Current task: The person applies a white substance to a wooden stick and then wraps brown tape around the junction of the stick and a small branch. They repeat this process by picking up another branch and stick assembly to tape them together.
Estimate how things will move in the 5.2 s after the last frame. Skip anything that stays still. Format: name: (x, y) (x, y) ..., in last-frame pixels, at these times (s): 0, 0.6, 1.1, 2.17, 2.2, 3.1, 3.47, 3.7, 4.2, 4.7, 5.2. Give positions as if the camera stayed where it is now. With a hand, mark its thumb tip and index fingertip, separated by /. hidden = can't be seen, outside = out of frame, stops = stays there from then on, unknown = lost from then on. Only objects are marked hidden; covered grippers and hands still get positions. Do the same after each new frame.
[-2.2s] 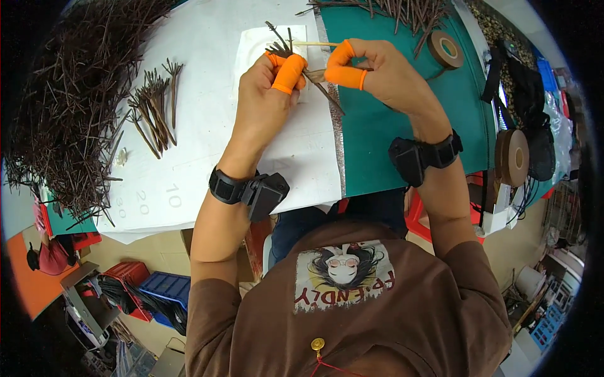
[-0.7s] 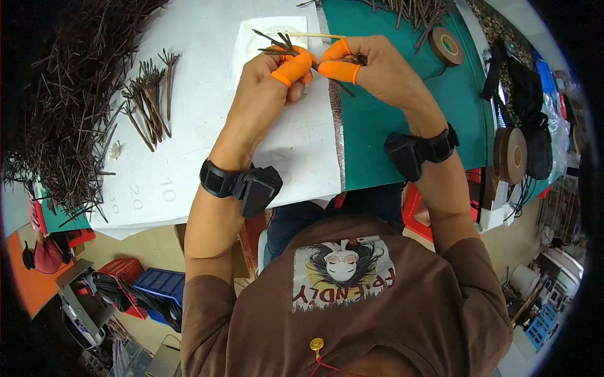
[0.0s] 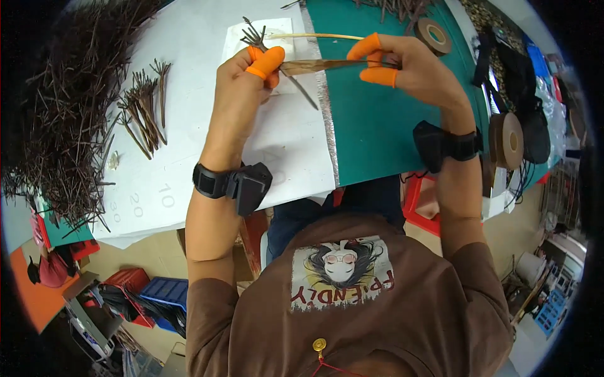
small brown forked branch: (279, 68) (260, 123) (278, 138) (292, 45) (290, 42) (295, 44) (297, 53) (297, 55) (290, 52) stops
brown tape strip: (330, 64) (350, 82) (341, 119) (343, 61) (344, 57) (353, 56) (352, 56) (350, 59) (341, 60) (351, 59) (352, 55)
left hand: (277, 52)/(277, 68) (256, 110)/(254, 124) (277, 122)/(270, 139) (295, 37)/(295, 46) (295, 34)/(293, 44) (300, 44)/(302, 56) (299, 48)/(295, 61) (299, 47)/(301, 61) (302, 49)/(295, 61) (299, 49)/(298, 61) (303, 50)/(299, 64)
right hand: (368, 78)/(358, 56) (429, 77)/(425, 45) (305, 140)/(305, 120) (320, 55)/(319, 46) (318, 53)/(317, 44) (324, 67)/(322, 59) stops

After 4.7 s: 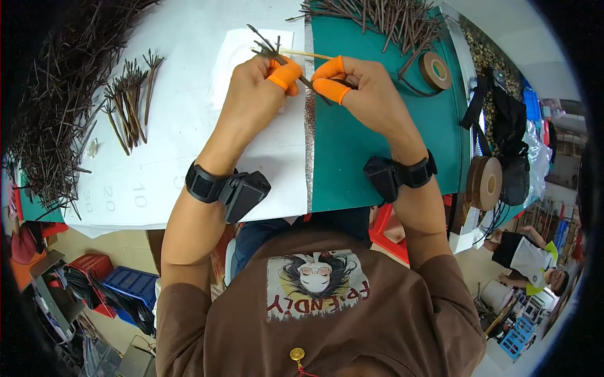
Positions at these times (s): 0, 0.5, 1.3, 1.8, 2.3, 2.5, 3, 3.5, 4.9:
small brown forked branch: (290, 70) (289, 66) (294, 55) (290, 64) (297, 57) (290, 61) (285, 61) (295, 64) (292, 65)
brown tape strip: (346, 84) (348, 81) (353, 79) (318, 86) (352, 82) (351, 83) (335, 83) (351, 91) (345, 88)
left hand: (297, 66)/(293, 77) (301, 68)/(293, 81) (299, 61)/(305, 75) (303, 74)/(298, 82) (302, 72)/(304, 82) (307, 74)/(302, 82) (302, 72)/(301, 81) (303, 81)/(307, 86) (305, 80)/(308, 89)
right hand: (322, 86)/(317, 80) (320, 86)/(315, 80) (322, 86)/(316, 81) (327, 87)/(322, 78) (324, 90)/(320, 82) (326, 87)/(322, 79) (339, 89)/(333, 77) (386, 88)/(379, 69) (326, 107)/(321, 97)

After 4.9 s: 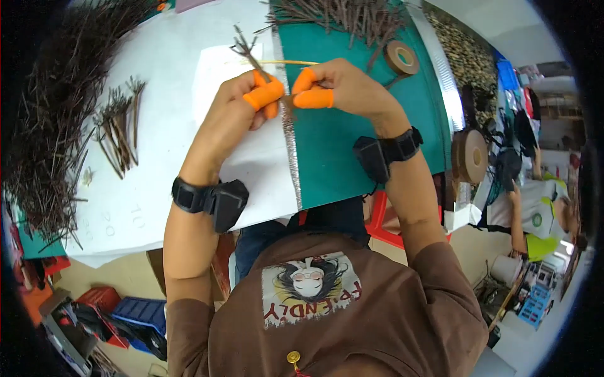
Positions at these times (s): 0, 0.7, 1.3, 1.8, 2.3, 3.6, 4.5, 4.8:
brown tape strip: (316, 88) (312, 89) (306, 91) (316, 90) (317, 91) (317, 90) (303, 96) (314, 91)
right hand: (301, 108)/(295, 100) (296, 105)/(295, 103) (294, 105)/(292, 99) (302, 101)/(299, 99) (301, 103)/(297, 99) (300, 103)/(296, 99) (299, 90)/(293, 92) (300, 96)/(296, 94)

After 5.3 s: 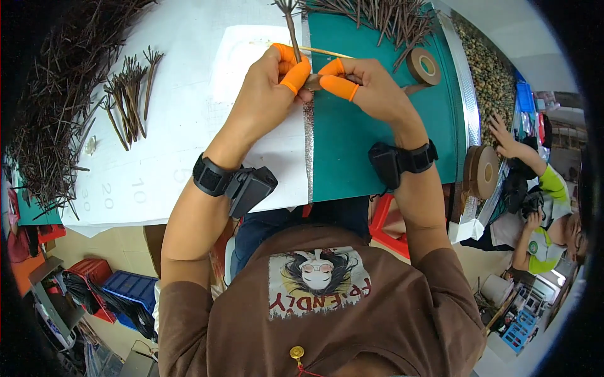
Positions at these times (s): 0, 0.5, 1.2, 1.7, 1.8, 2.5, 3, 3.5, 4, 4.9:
small brown forked branch: (295, 45) (337, 40) (313, 30) (414, 97) (413, 98) (416, 103) (284, 13) (243, 27) (238, 42) (200, 38)
brown tape strip: (323, 82) (392, 102) (402, 112) (405, 110) (406, 110) (410, 108) stops
thin pale wooden stick: (319, 51) (319, 51) (319, 51) (319, 51) (319, 51) (319, 51) (319, 51) (319, 51) (315, 46) (307, 36)
left hand: (304, 70)/(302, 68) (325, 67)/(328, 60) (329, 48)/(331, 52) (407, 121)/(401, 121) (407, 119)/(402, 119) (407, 140)/(408, 133) (316, 31)/(320, 29) (277, 35)/(280, 33) (272, 47)/(276, 45) (227, 34)/(233, 27)
right hand: (325, 84)/(322, 83) (338, 64)/(333, 62) (338, 134)/(339, 124) (342, 153)/(345, 139) (345, 165)/(348, 151) (443, 209)/(449, 205) (391, 53)/(391, 28) (303, 49)/(304, 33) (300, 65)/(295, 50) (330, 46)/(323, 32)

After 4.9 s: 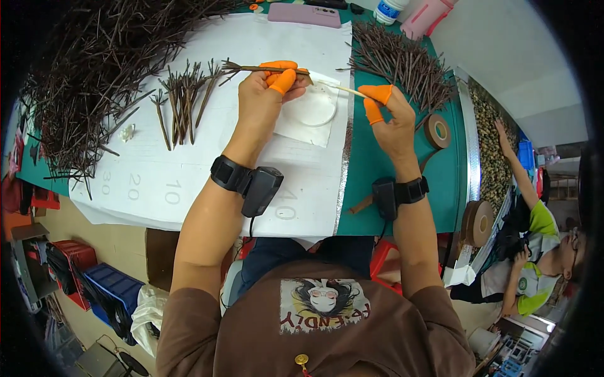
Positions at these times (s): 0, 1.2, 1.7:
small brown forked branch: (264, 69) (276, 74) (273, 72)
thin pale wooden stick: (353, 91) (362, 98) (360, 103)
left hand: (289, 73)/(294, 67) (302, 81)/(307, 75) (300, 80)/(304, 74)

